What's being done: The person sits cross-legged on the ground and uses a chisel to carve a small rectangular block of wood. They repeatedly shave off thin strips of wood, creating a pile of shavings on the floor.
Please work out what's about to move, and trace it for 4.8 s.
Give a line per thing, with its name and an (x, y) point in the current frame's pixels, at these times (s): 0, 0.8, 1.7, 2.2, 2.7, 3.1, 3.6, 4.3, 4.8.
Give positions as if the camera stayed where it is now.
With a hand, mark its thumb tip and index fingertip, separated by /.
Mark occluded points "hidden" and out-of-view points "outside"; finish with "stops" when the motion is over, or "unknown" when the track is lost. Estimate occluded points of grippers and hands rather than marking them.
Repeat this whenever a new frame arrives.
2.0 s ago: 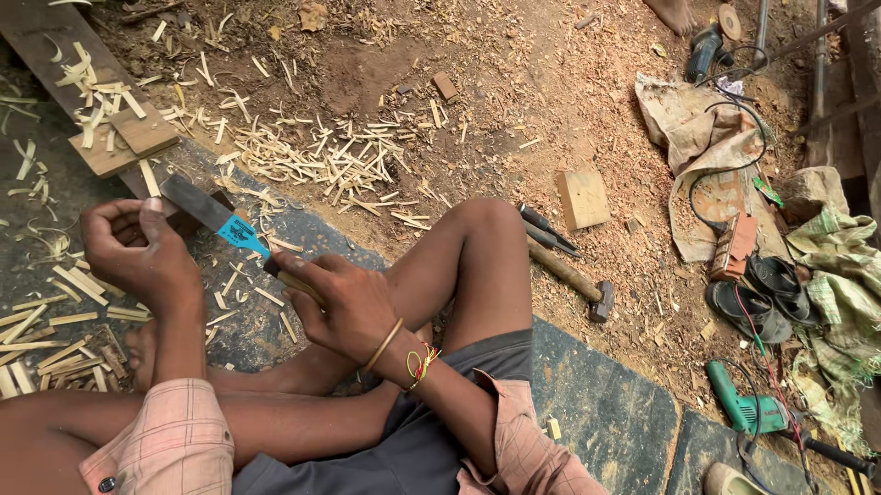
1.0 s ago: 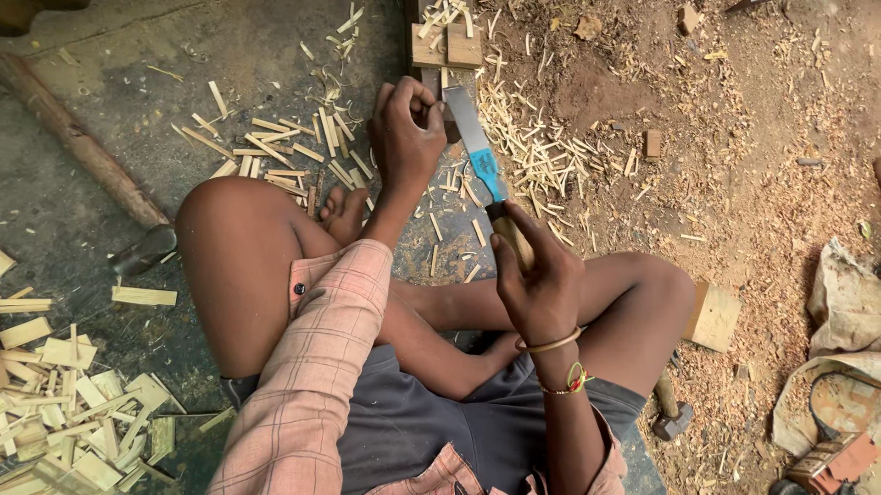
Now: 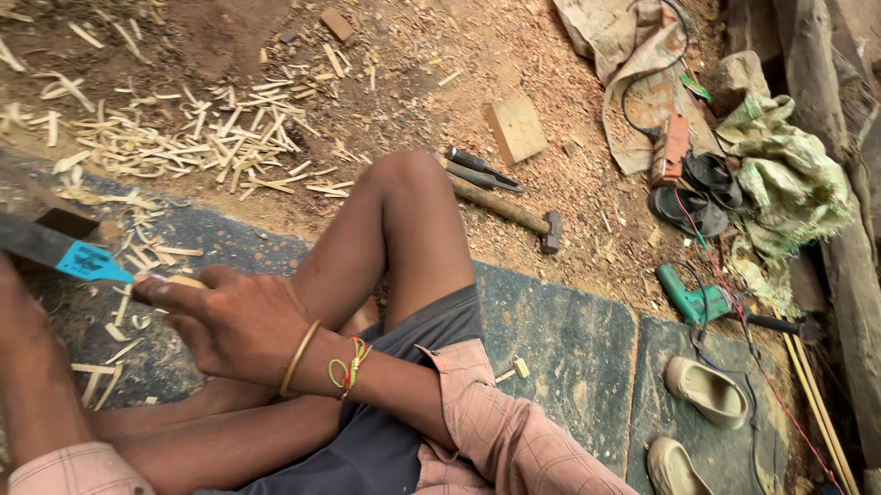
chisel with blue blade and wooden handle: (103, 267) (108, 280) (94, 279) (113, 266) (98, 262) (147, 239) (129, 269) (113, 288) (89, 267)
left hand: (10, 258)/outside (19, 230)/outside (21, 233)/outside (30, 232)/outside (31, 237)/outside (17, 244)/outside (15, 246)/(1, 250) (5, 252)/outside (5, 246)/outside
right hand: (175, 329)/(136, 288) (177, 318)/(149, 282) (161, 320)/(135, 287) (185, 307)/(157, 278) (170, 294)/(145, 251) (209, 286)/(199, 240) (201, 304)/(179, 264) (182, 323)/(162, 283) (155, 305)/(133, 266)

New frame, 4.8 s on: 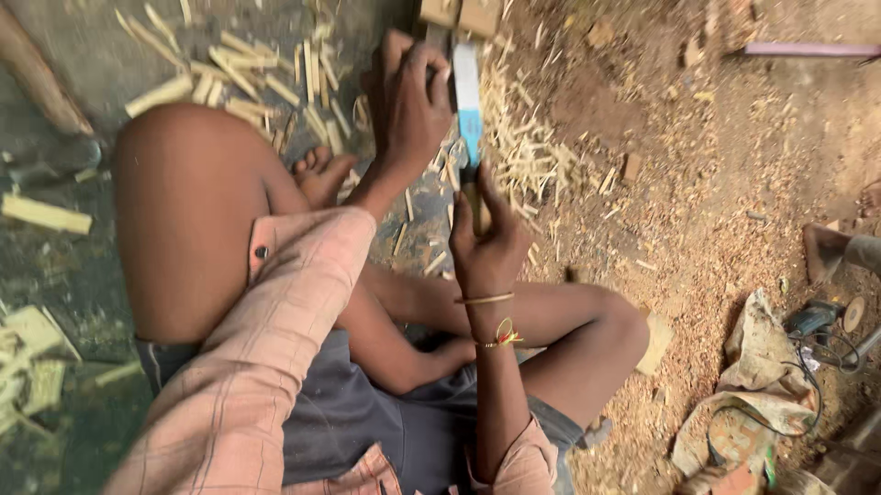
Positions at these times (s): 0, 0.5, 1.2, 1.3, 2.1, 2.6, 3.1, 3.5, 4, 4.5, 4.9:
chisel with blue blade and wooden handle: (471, 138) (476, 173) (476, 160) (473, 130) (469, 169) (459, 146) (488, 142) (538, 162) (542, 183) (534, 175) (526, 175)
thin pale wood strip: (453, 44) (455, 56) (449, 43) (451, 30) (452, 52) (450, 49) (458, 51) (464, 53) (453, 47) (449, 33) (477, 50)
left hand: (441, 69)/(434, 67) (446, 79)/(437, 75) (440, 69)/(432, 62) (439, 70)/(434, 61) (441, 74)/(434, 68) (438, 64)/(432, 59) (437, 83)/(447, 59) (436, 79)/(449, 76) (454, 75)/(450, 73) (428, 83)/(439, 73) (463, 82)/(474, 72)
right hand: (462, 197)/(486, 165) (474, 239)/(501, 208) (472, 215)/(497, 180) (470, 205)/(495, 174) (463, 223)/(487, 191) (446, 190)/(474, 156) (473, 205)/(501, 171) (517, 228)/(547, 194) (527, 241)/(555, 214) (516, 234)/(545, 206) (514, 233)/(543, 208)

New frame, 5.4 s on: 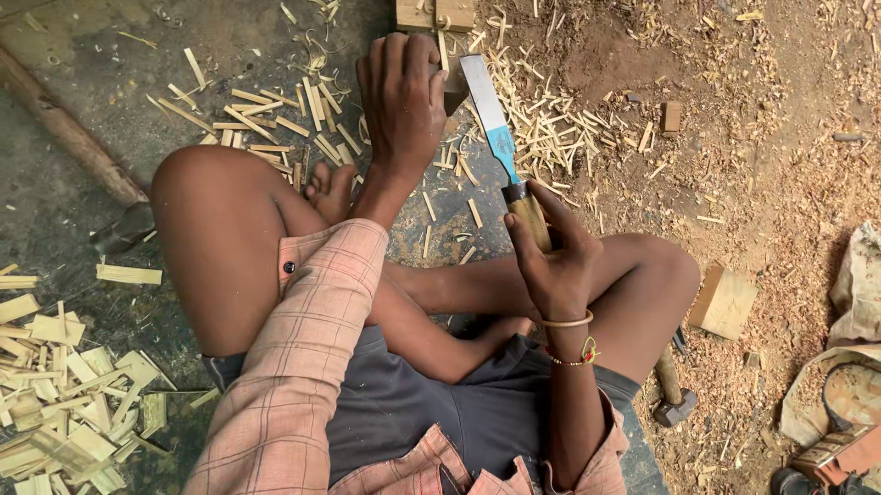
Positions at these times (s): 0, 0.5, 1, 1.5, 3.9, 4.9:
chisel with blue blade and wooden handle: (504, 153) (490, 152) (475, 148) (460, 142) (466, 158) (459, 163)
thin pale wood strip: (442, 52) (443, 49) (439, 51) hidden hidden (416, 102)
left hand: (441, 71)/(430, 62) (438, 70)/(432, 65) (432, 65)/(411, 53) (426, 77)/(416, 89) unknown
right hand: (512, 217)/(534, 182) (505, 214)/(520, 177) (485, 211)/(501, 175) (467, 205)/(482, 167) (474, 216)/(496, 180) (464, 216)/(482, 185)

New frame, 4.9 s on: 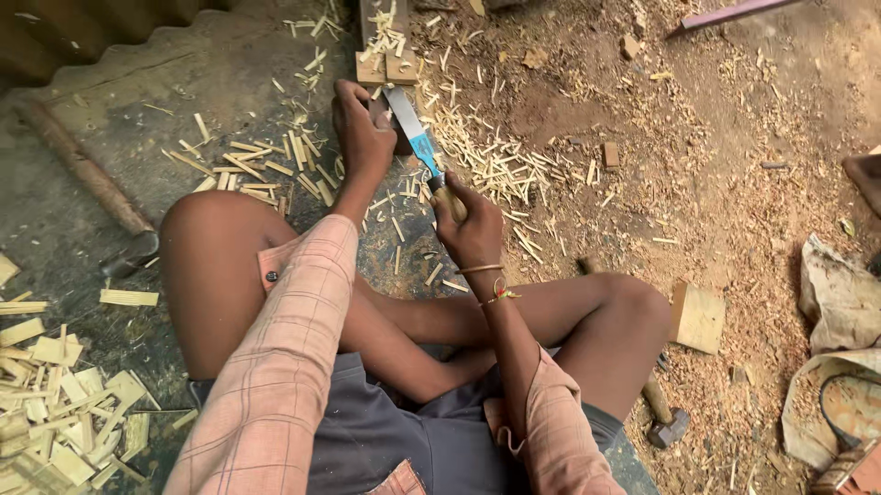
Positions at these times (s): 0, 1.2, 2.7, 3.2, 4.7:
chisel with blue blade and wooden handle: (427, 155) (456, 169) (450, 165) (453, 164) (417, 143)
thin pale wood strip: (387, 113) (396, 81) (401, 84) (396, 74) (387, 73)
left hand: (378, 119)/(363, 100) (390, 96)/(384, 104) (393, 96)/(390, 92) (394, 97)/(394, 90) (386, 94)/(362, 75)
right hand: (438, 201)/(450, 174) (468, 221)/(484, 192) (462, 213)/(476, 186) (463, 213)/(480, 186) (428, 188)/(433, 159)

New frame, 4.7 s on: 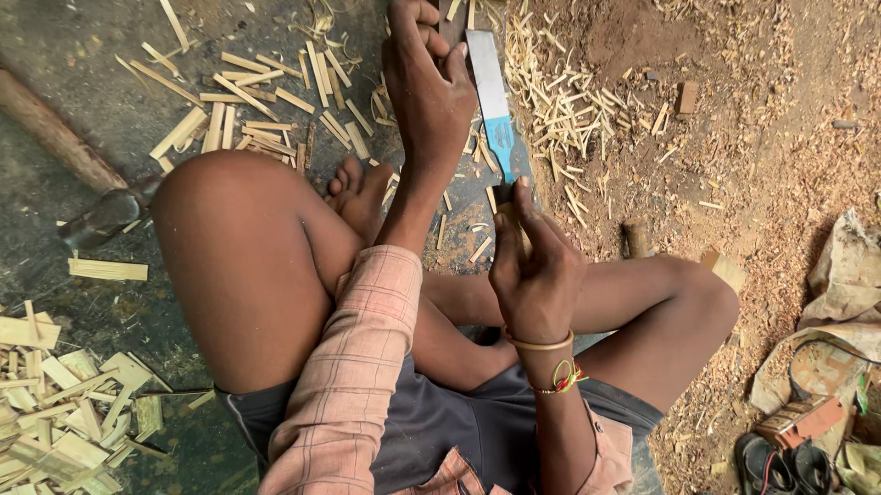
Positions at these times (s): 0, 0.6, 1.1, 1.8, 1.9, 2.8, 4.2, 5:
chisel with blue blade and wooden handle: (502, 148) (522, 139) (510, 157) (512, 158) (511, 161) (501, 131) (559, 205) (553, 193)
thin pale wood strip: (471, 15) (475, 28) (470, 27) (468, 32) (473, 29) (474, 37) (779, 228) outside
left hand: (459, 44)/(435, 14) (464, 52)/(439, 27) (460, 49)/(433, 26) (455, 51)/(433, 31) (460, 58)/(437, 38) (461, 56)/(446, 41) (755, 241)/(765, 218) outside
right hand: (505, 216)/(522, 178) (523, 210)/(551, 171) (519, 225)/(540, 190) (521, 224)/(545, 185) (522, 230)/(544, 194) (499, 195)/(526, 158) (549, 256)/(571, 229) (542, 275)/(551, 256)

